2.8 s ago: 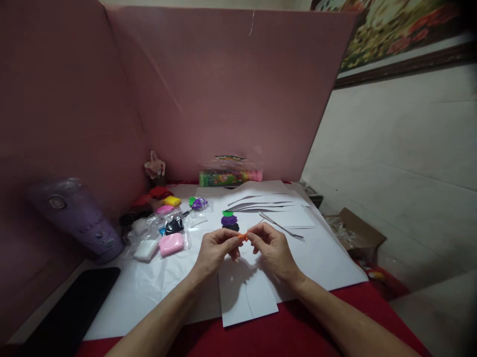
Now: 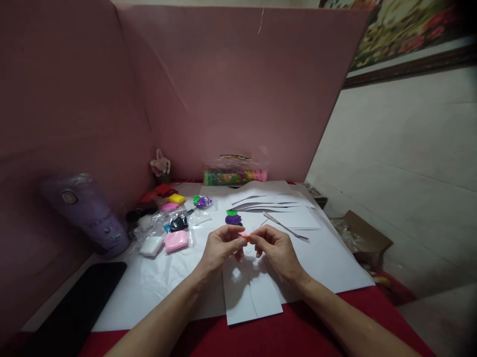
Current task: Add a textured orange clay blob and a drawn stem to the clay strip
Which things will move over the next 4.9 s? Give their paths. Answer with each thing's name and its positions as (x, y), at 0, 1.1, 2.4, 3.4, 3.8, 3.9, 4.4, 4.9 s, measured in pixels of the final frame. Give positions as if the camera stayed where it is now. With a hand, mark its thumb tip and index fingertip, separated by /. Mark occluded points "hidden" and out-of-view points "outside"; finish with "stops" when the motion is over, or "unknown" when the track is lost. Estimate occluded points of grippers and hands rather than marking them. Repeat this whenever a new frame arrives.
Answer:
right hand: (252, 233)/(252, 239) (250, 242)/(246, 238) (249, 239)/(251, 241) (249, 246)/(246, 239) (251, 242)/(250, 240) (251, 242)/(248, 240) (251, 242)/(249, 245) (254, 238)/(248, 241)

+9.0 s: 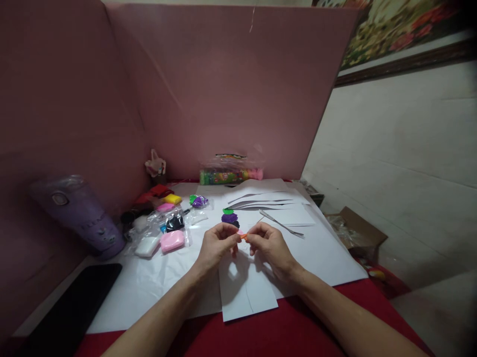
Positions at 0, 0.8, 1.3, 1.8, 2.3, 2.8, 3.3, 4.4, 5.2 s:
left hand: (243, 235)/(239, 235) (244, 233)/(239, 237) (244, 235)/(243, 238) (245, 237)/(243, 236) (248, 239)/(248, 240) (244, 235)/(243, 241) (243, 235)/(242, 236) stops

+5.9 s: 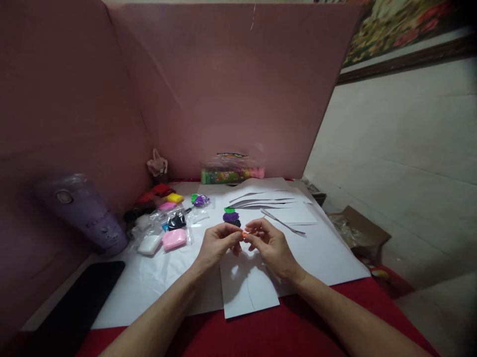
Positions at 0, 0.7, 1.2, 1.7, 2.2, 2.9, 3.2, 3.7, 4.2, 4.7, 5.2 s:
left hand: (244, 232)/(243, 234) (247, 237)/(244, 238) (251, 240)/(249, 235) (246, 232)/(246, 238) (246, 235)/(246, 236) stops

